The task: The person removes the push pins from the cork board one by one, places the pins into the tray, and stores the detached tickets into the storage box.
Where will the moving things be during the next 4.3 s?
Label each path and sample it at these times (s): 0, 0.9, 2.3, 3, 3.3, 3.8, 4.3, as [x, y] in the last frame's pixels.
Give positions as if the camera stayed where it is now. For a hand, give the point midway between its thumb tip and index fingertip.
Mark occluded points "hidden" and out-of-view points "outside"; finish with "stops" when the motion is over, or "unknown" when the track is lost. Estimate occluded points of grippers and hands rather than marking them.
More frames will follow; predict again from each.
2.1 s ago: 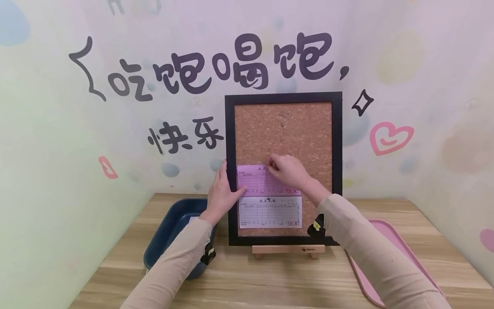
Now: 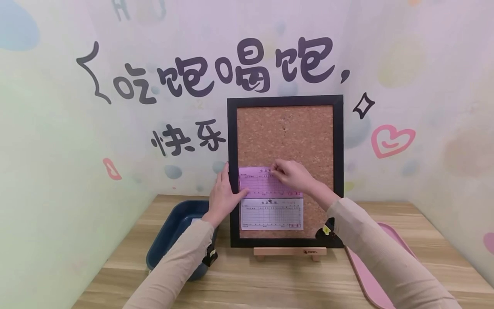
pink paper ticket: [270, 183] [270, 183] [271, 182] [270, 179] [266, 172] [233, 177] [195, 197]
small metal push pin: [272, 170] [279, 179] [280, 179] [284, 181] [290, 181] [314, 201] [347, 223]
left hand: [238, 175] [246, 173] [248, 172] [244, 168] [236, 168] [202, 182] [166, 210]
right hand: [271, 173] [280, 181] [279, 182] [285, 184] [290, 185] [313, 204] [347, 225]

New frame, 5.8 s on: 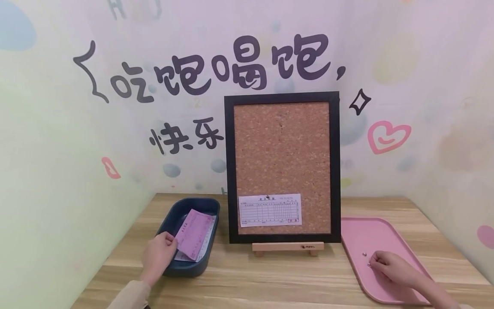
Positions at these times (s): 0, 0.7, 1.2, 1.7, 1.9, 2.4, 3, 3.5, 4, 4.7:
left hand: [173, 242] [175, 247] [177, 246] [182, 233] [192, 224] [222, 206] [234, 195] [236, 194] [236, 195] [235, 200]
right hand: [367, 264] [368, 264] [367, 264] [368, 260] [366, 255] [345, 232] [306, 210] [284, 199] [275, 197] [268, 198]

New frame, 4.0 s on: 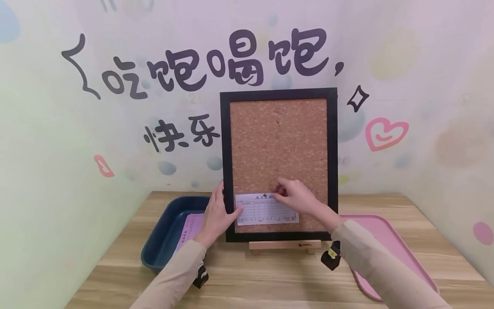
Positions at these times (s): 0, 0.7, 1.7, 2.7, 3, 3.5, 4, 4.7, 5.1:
small metal push pin: [265, 195] [265, 195] [265, 195] [265, 195] [265, 196] [265, 196] [266, 199] [272, 201] [273, 203]
left hand: [232, 193] [232, 198] [232, 198] [233, 198] [232, 198] [233, 198] [233, 198] [235, 194] [243, 197]
right hand: [272, 195] [265, 196] [264, 196] [265, 197] [265, 198] [264, 199] [264, 201] [271, 204] [273, 205]

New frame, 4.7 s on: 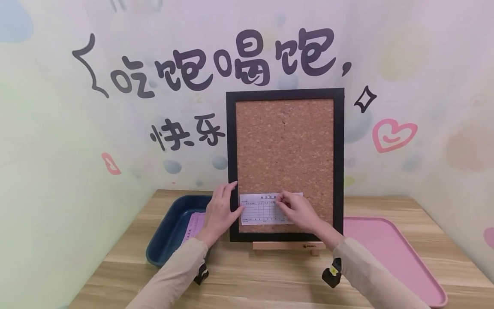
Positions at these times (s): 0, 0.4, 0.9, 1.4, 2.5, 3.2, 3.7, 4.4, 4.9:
white paper ticket: [272, 209] [272, 209] [272, 209] [271, 210] [263, 209] [223, 211] [196, 214] [187, 218] [190, 227]
small metal push pin: [276, 202] [278, 203] [278, 204] [278, 205] [296, 208] [333, 215] [352, 229] [369, 246] [374, 254]
left hand: [240, 194] [247, 197] [248, 199] [247, 202] [234, 202] [191, 210] [166, 219] [164, 226] [169, 233]
right hand: [276, 204] [278, 205] [277, 206] [277, 206] [295, 210] [331, 219] [351, 231] [369, 248] [373, 258]

